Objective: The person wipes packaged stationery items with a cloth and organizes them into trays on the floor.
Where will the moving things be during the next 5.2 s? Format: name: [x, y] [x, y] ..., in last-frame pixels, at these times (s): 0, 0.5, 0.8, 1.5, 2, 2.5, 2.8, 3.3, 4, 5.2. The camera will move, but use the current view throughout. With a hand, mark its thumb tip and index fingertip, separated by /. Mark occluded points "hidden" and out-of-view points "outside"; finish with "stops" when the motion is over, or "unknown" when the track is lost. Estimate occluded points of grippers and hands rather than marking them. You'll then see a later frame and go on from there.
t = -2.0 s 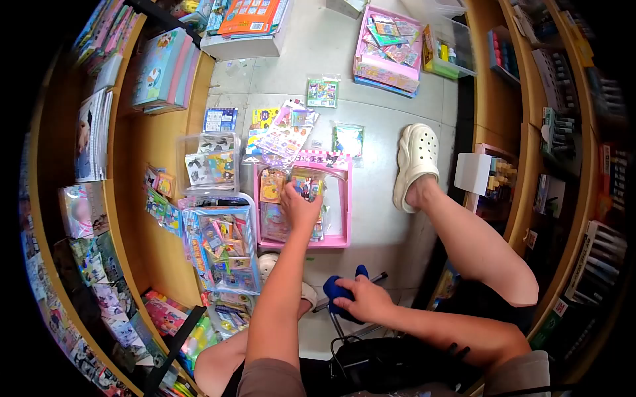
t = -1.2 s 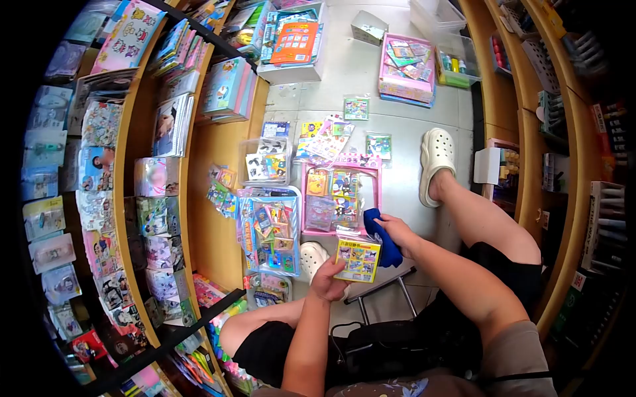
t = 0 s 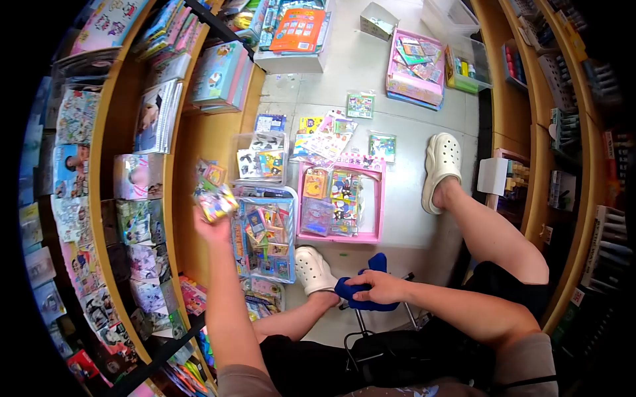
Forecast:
blue cloth: [366, 288] [360, 285] [363, 279] [391, 242] [386, 268] [373, 290] [373, 284] [369, 287] [382, 243] [361, 284]
yellow cartoon stationery pack: [216, 202] [218, 167] stops
yellow cartoon stationery pack: [344, 186] [344, 186] [348, 181] [376, 256] [375, 271] [270, 242] [208, 195] [207, 184] stops
orange cartoon stationery pack: [315, 183] [315, 183] [315, 183] hidden hidden hidden hidden [315, 180] [349, 219] [312, 226]
left hand: [193, 206]/[205, 192] [348, 198]/[335, 189] [358, 191]/[337, 178] [372, 249]/[381, 235] [367, 256]/[362, 252] [252, 242]/[265, 242] [208, 216]/[221, 218] [327, 192]/[310, 183] [338, 221]/[350, 209] [302, 226]/[314, 216]
right hand: [356, 297]/[347, 282] [350, 294]/[345, 281] [356, 290]/[350, 278] [388, 237]/[393, 217] [369, 249]/[360, 249] [355, 280]/[348, 280] [358, 272]/[352, 273] [354, 281]/[349, 282] [375, 233]/[380, 218] [353, 291]/[342, 273]

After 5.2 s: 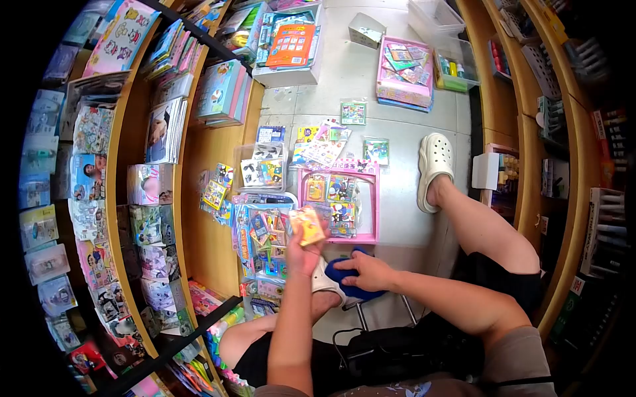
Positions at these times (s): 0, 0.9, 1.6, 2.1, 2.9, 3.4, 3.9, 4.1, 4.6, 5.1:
blue cloth: [353, 278] [353, 273] [361, 261] [367, 232] [358, 265] [353, 298] [345, 284] [346, 280] [343, 275] [341, 275]
orange cartoon stationery pack: [308, 226] [208, 201] stops
orange cartoon stationery pack: [316, 188] [316, 188] [315, 185] hidden hidden [246, 209] [245, 172] [246, 170] [244, 167] [222, 151]
left hand: [298, 225]/[310, 216] [291, 200]/[288, 198] [323, 191]/[310, 179] [359, 234]/[358, 218] [317, 239]/[340, 233] [234, 210]/[242, 210] [250, 195]/[240, 187] [256, 181]/[243, 171] [254, 175]/[239, 171] [258, 172]/[243, 163]
right hand: [345, 284]/[335, 267] [344, 281]/[341, 267] [352, 265]/[352, 250] [363, 236]/[369, 216] [341, 262]/[336, 245] [341, 301]/[331, 292] [337, 289]/[330, 279] [339, 288]/[334, 278] [337, 281]/[335, 271] [334, 281]/[332, 270]

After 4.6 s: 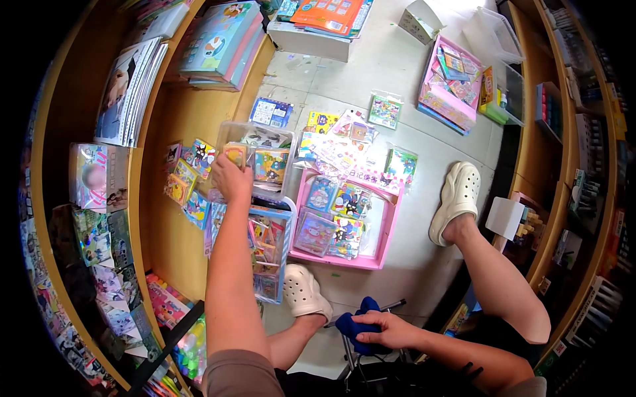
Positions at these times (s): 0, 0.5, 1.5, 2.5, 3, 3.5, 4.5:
blue cloth: [362, 329] [359, 329] [393, 288] [376, 340] [374, 340] [365, 333] [377, 314]
orange cartoon stationery pack: [234, 156] [209, 127] stops
blue cartoon stationery pack: [321, 194] [321, 194] [367, 256] [312, 273] [285, 279] [188, 190] [191, 138]
left hand: [243, 166]/[225, 158] [254, 169]/[235, 154] [375, 268]/[364, 239] [328, 313]/[358, 304] [270, 284]/[280, 271] [182, 215]/[193, 212] [334, 241]/[309, 226]
right hand: [356, 338]/[349, 320] [352, 337]/[345, 319] [389, 291]/[397, 269] [358, 341]/[356, 317] [354, 347]/[357, 327] [349, 338]/[352, 318] [370, 311]/[373, 293]

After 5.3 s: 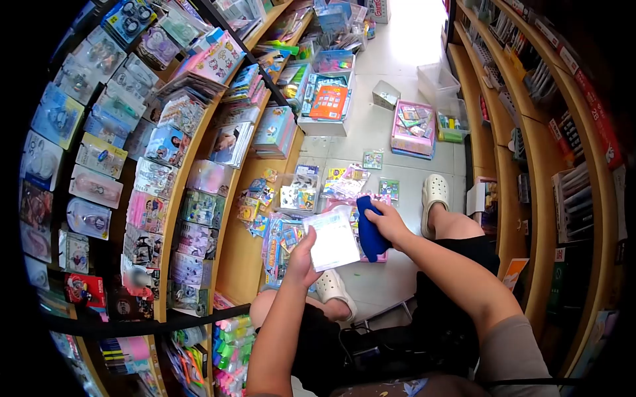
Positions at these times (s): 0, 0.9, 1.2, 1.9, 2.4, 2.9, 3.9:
blue cloth: [371, 228] [360, 232] [348, 245] [385, 266] [378, 265] [384, 266] [382, 233]
purple clear stationery pack: [332, 239] [334, 210] [329, 224] [247, 226] [245, 236] stops
green clear stationery pack: hidden hidden hidden [335, 231] [335, 231] [337, 233] [370, 253]
left hand: [312, 227]/[330, 219] [340, 203]/[344, 199] [323, 214]/[334, 214] [243, 219]/[248, 224] [331, 220]/[323, 216] [346, 248]/[331, 238] [352, 239]/[373, 240]
right hand: [366, 211]/[365, 205] [349, 218]/[354, 211] [345, 256]/[342, 237] [376, 286]/[366, 278] [369, 282]/[360, 275] [374, 280]/[365, 272] [370, 242]/[366, 227]

